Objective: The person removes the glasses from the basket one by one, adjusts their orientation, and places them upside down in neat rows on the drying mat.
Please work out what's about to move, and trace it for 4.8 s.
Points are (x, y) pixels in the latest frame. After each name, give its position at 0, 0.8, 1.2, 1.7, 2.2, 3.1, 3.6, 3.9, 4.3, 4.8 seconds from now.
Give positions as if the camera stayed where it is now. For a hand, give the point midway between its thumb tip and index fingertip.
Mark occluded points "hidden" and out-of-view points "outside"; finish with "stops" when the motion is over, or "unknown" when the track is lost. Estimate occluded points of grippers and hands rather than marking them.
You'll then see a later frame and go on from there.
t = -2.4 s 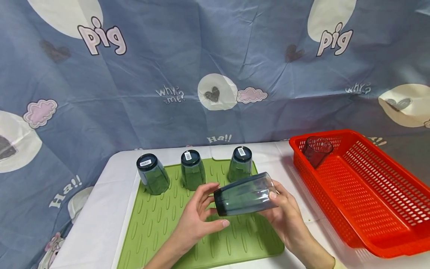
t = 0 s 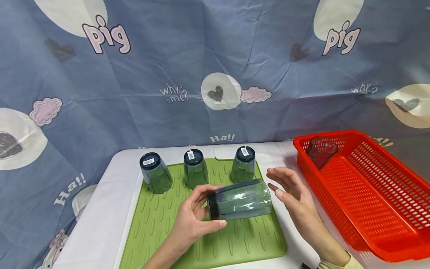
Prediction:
dark blue translucent glass: (240, 200) (237, 202) (235, 200) (232, 199) (231, 200) (215, 201) (204, 200) (201, 200) (194, 198) (185, 199)
left hand: (217, 206) (214, 204) (212, 202) (210, 199) (208, 198) (196, 197) (190, 195) (189, 194) (182, 191) (174, 190)

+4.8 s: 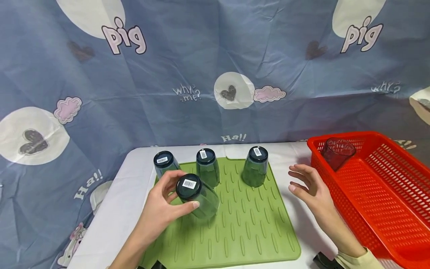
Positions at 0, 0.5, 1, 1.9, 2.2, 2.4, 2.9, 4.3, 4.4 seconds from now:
dark blue translucent glass: (198, 197) (192, 197) (182, 201) (167, 205) (165, 209) (165, 211) stops
left hand: (187, 189) (182, 189) (172, 192) (156, 197) (154, 201) (154, 202) (153, 203) (139, 195) (136, 192)

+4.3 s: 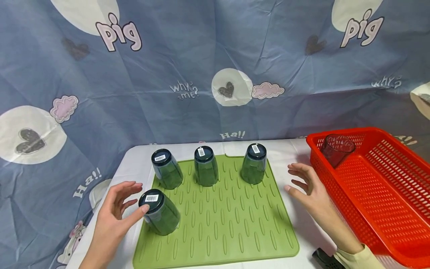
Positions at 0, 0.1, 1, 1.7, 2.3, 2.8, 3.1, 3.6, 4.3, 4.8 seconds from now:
left hand: (137, 194) (134, 191) (137, 178) (175, 194) (195, 202) (202, 205) (203, 206) stops
right hand: (284, 176) (284, 176) (282, 176) (284, 175) (280, 181) (287, 187) (299, 191) (316, 178) (331, 154) (342, 145)

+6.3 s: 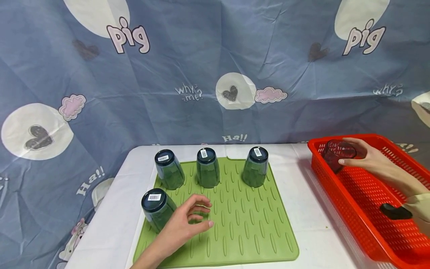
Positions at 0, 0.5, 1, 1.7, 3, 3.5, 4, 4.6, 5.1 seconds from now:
dark blue translucent glass: (338, 155) (337, 155) (338, 155) (346, 153) (360, 146) (363, 145) (359, 146) (359, 151) (349, 157)
right hand: (337, 150) (336, 151) (335, 150) (346, 145) (364, 138) (369, 137) (370, 138) (378, 147) (373, 154)

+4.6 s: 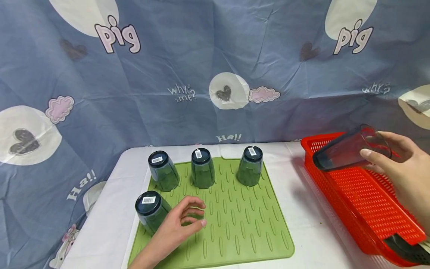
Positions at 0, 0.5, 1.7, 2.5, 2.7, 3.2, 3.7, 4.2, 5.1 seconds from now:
dark blue translucent glass: (351, 149) (341, 155) (309, 170) (295, 173) (292, 175) (285, 179) (278, 183) (271, 186) (262, 193)
left hand: (201, 212) (201, 214) (201, 213) (202, 213) (203, 212) (207, 215) (209, 217) (210, 214) (226, 201)
right hand: (368, 144) (363, 151) (333, 166) (317, 169) (312, 171) (303, 174) (296, 177) (289, 181) (278, 187)

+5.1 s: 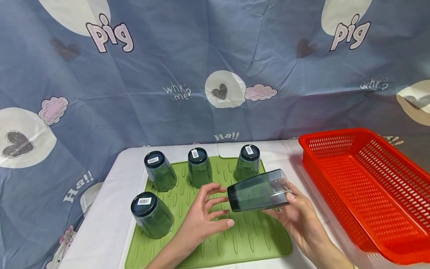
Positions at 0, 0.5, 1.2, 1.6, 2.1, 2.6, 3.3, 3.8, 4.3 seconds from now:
dark blue translucent glass: (259, 192) (254, 194) (252, 198) (246, 200) (239, 203) (225, 195) (223, 195) (217, 193) (213, 197)
left hand: (222, 201) (228, 199) (228, 203) (223, 204) (215, 205) (202, 198) (200, 197) (197, 194) (192, 193)
right hand: (274, 186) (269, 188) (266, 191) (260, 193) (253, 200) (256, 200) (262, 196) stops

